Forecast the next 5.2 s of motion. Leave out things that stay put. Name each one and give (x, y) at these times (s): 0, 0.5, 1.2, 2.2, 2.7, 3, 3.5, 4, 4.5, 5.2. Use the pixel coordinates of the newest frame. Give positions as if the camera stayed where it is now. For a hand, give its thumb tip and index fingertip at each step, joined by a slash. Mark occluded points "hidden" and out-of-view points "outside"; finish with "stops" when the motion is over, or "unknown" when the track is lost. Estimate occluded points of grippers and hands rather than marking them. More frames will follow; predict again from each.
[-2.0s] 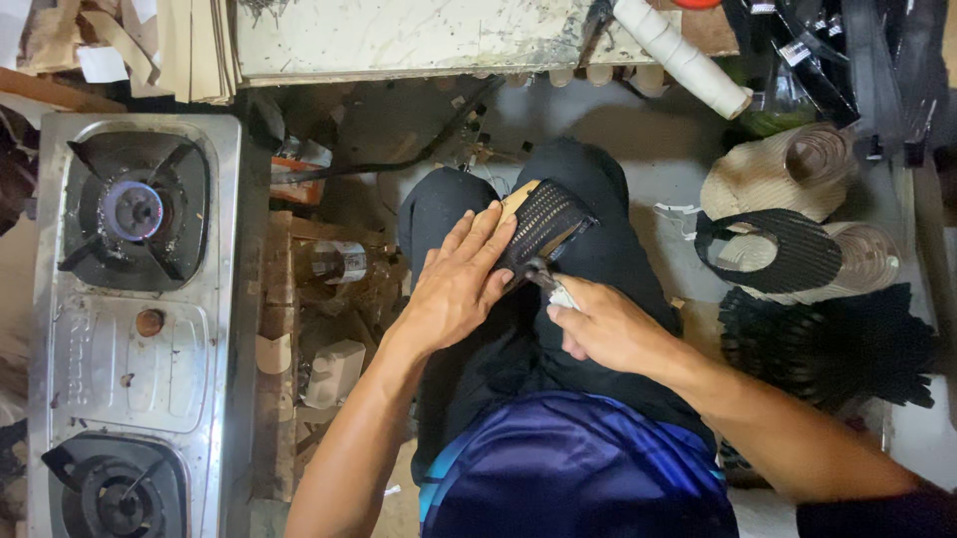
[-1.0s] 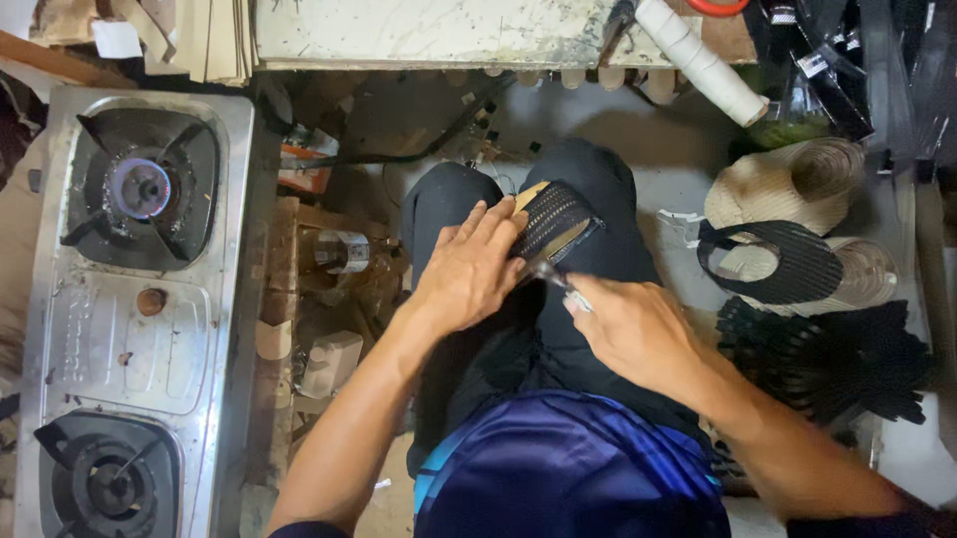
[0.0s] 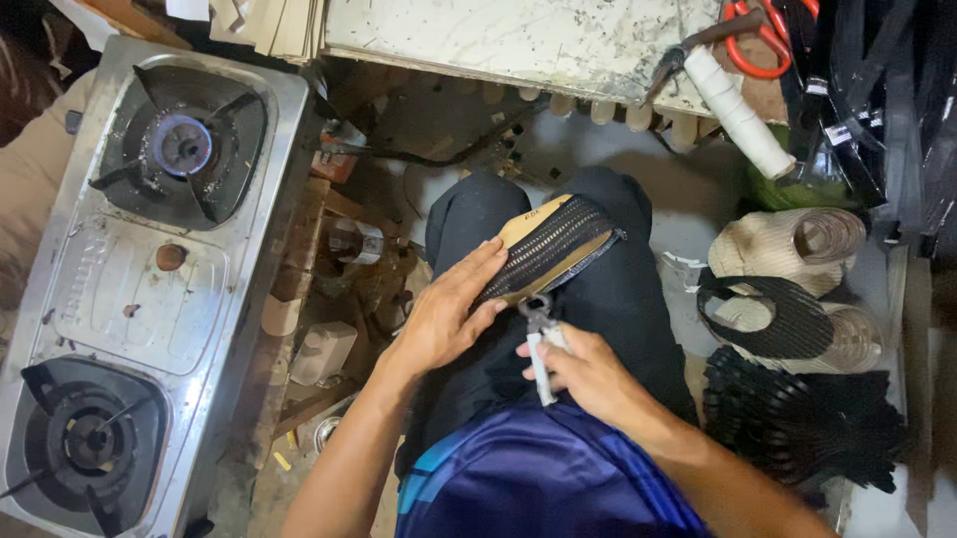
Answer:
black woven shoe on a wooden last: (538, 251) (541, 251) (539, 251) (551, 288) (496, 257) (526, 273) (547, 271) (570, 248) (564, 257) (576, 258)
white-handled pincers: (541, 344) (541, 318) (548, 333) (601, 344) (631, 226) (568, 128) (549, 144) (569, 323) (566, 328) (574, 334)
left hand: (497, 307)/(501, 251) (496, 303)/(511, 251) (510, 286)/(518, 240) (554, 312)/(533, 280) (442, 246)/(415, 218) (476, 296)/(467, 269) (493, 299)/(499, 257) (520, 297)/(520, 267) (515, 313)/(521, 282) (544, 295)/(552, 252)
right hand: (551, 340)/(537, 336) (541, 340)/(550, 332) (536, 345)/(553, 348) (586, 353)/(577, 354) (615, 241)/(622, 230) (577, 146)/(592, 142) (541, 156)/(549, 160) (569, 335)/(564, 315) (570, 343)/(573, 295) (574, 335)/(559, 317)

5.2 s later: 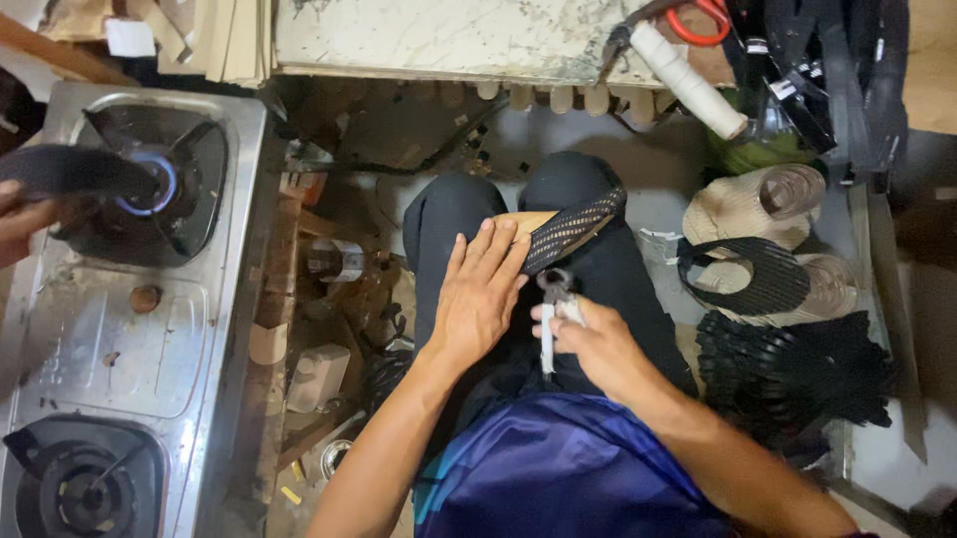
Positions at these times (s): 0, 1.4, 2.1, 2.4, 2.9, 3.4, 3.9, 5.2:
black woven shoe on a wooden last: (547, 239) (547, 231) (528, 226) (527, 223) (537, 224) (535, 220) (530, 222) (554, 330)
white-handled pincers: (556, 314) (593, 286) (579, 229) (553, 280) (524, 294) (522, 275) (563, 266) (599, 314)
left hand: (521, 280)/(523, 236) (529, 256)/(533, 202) (465, 272)/(458, 235) (461, 271)/(462, 238) (475, 286)/(481, 263) (469, 272)/(471, 265) (462, 266)/(465, 255) (548, 266)/(563, 263)
right hand: (557, 315)/(541, 300) (582, 283)/(588, 267) (568, 242)/(581, 247) (550, 294)/(547, 306) (537, 317)/(526, 296) (523, 298)/(538, 293) (559, 271)/(572, 270) (607, 333)/(614, 326)

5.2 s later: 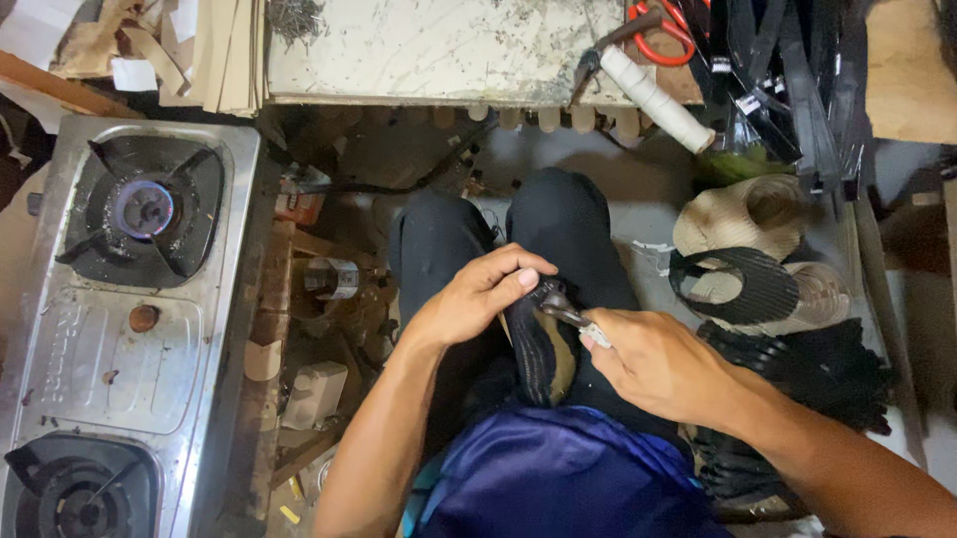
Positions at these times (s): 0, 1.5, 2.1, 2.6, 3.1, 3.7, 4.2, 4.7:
black woven shoe on a wooden last: (541, 341) (554, 330) (548, 320) (554, 326) (559, 334) (560, 343) (545, 338) (544, 340)
white-handled pincers: (583, 324) (583, 272) (598, 301) (594, 284) (609, 299) (606, 314) (569, 314) (566, 306)
left hand: (533, 278)/(549, 275) (569, 291)/(563, 209) (563, 277)/(566, 224) (564, 291)/(571, 231) (573, 285)/(579, 235) (567, 296)/(574, 254) (543, 287)/(557, 258) (531, 299)/(553, 262)
right hand: (591, 342)/(598, 335) (633, 298)/(603, 250) (604, 305)/(594, 257) (618, 309)/(607, 258) (614, 334)/(601, 276) (599, 342)/(585, 289) (583, 339)/(585, 284) (578, 317)/(588, 304)

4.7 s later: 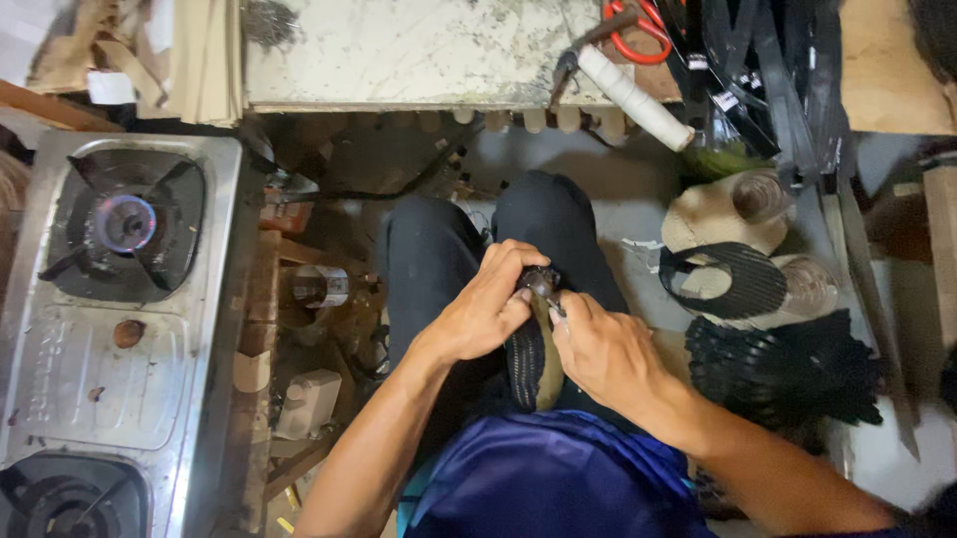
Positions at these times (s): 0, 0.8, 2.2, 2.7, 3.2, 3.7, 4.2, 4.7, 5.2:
black woven shoe on a wooden last: (532, 341) (526, 336) (442, 273) (444, 272) (432, 271) (488, 253) (488, 254) (487, 251) (488, 245)
white-handled pincers: (553, 306) (545, 300) (495, 298) (471, 315) (494, 339) (549, 348) stops
hammer with white wrapped handle: (624, 87) (624, 87) (624, 87) (624, 87) (624, 87) (624, 87) (608, 83) (561, 280) (504, 282)
left hand: (519, 300)/(540, 263) (494, 241)/(516, 254) (441, 291)/(434, 262) (428, 294)/(423, 260) (382, 300)/(390, 265) (453, 309)/(431, 248) (454, 305)/(439, 266) (455, 295)/(431, 252) (458, 290)/(427, 246)
right hand: (565, 317)/(576, 303) (549, 320)/(570, 322) (508, 324)/(479, 278) (476, 334)/(461, 287) (513, 361)/(490, 319) (572, 330)/(554, 294) (606, 99)/(620, 60) (525, 298)/(527, 275) (516, 324)/(508, 286)

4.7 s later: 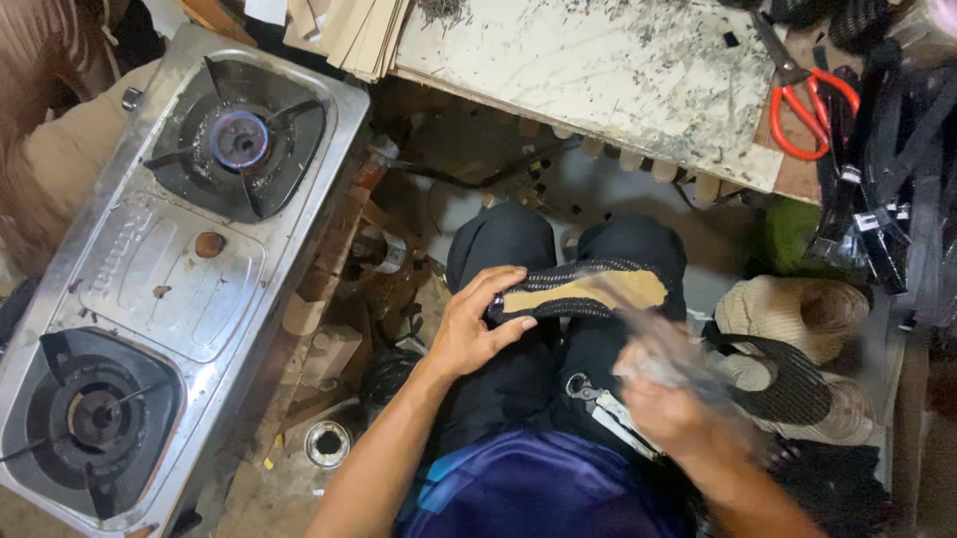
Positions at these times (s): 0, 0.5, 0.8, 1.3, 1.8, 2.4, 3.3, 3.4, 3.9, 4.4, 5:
hammer with white wrapped handle: (665, 359) (588, 334) (563, 334) (586, 348) (651, 378) (604, 334) (611, 408) (570, 327) (623, 322) (761, 416) (672, 343)
left hand: (529, 323)/(521, 273) (534, 318)/(519, 266) (535, 317)/(517, 260) (532, 316)/(513, 257) (528, 289)/(510, 248) (529, 313)/(505, 253) (531, 309)/(512, 253) (531, 309)/(512, 252) (531, 320)/(511, 262) (565, 325)/(575, 262) (564, 320)/(557, 270)
right hand: (618, 361)/(626, 338) (590, 377)/(590, 335) (572, 355)/(581, 310) (572, 367)/(573, 326) (621, 394)/(611, 374) (595, 368)/(599, 347) (571, 379)/(575, 343) (563, 348)/(568, 316) (609, 352)/(618, 319) (711, 404)/(696, 383) (653, 377)/(660, 354)

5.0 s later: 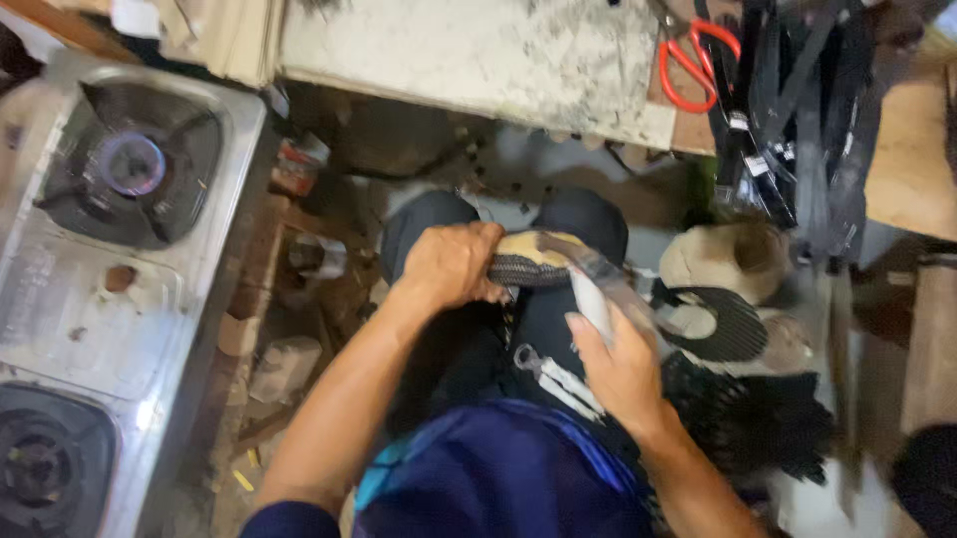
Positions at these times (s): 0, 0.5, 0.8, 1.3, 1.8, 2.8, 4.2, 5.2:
black woven shoe on a wooden last: (511, 257) (528, 271) (522, 276) (542, 292) (450, 239) (509, 295) (603, 341) (653, 334)
white-handled pincers: (561, 383) (561, 383) (561, 383) (561, 383) (561, 383) (558, 360) (501, 61) (501, 61)
hammer with white wrapped handle: (594, 299) (692, 346) (653, 302) (685, 192) (695, 151) stops
left hand: (502, 293)/(488, 245) (500, 310)/(499, 244) (497, 308)/(496, 244) (535, 326)/(522, 272) (492, 272)/(465, 217) (526, 354)/(507, 275) (568, 406)/(544, 321) (569, 380)/(557, 314)
right hand: (587, 335)/(593, 311) (640, 337)/(644, 315) (625, 329)/(629, 307) (659, 204)/(689, 174) (607, 262)/(608, 241) (551, 368)/(533, 352) (579, 137)/(586, 107) (688, 274)/(689, 269)

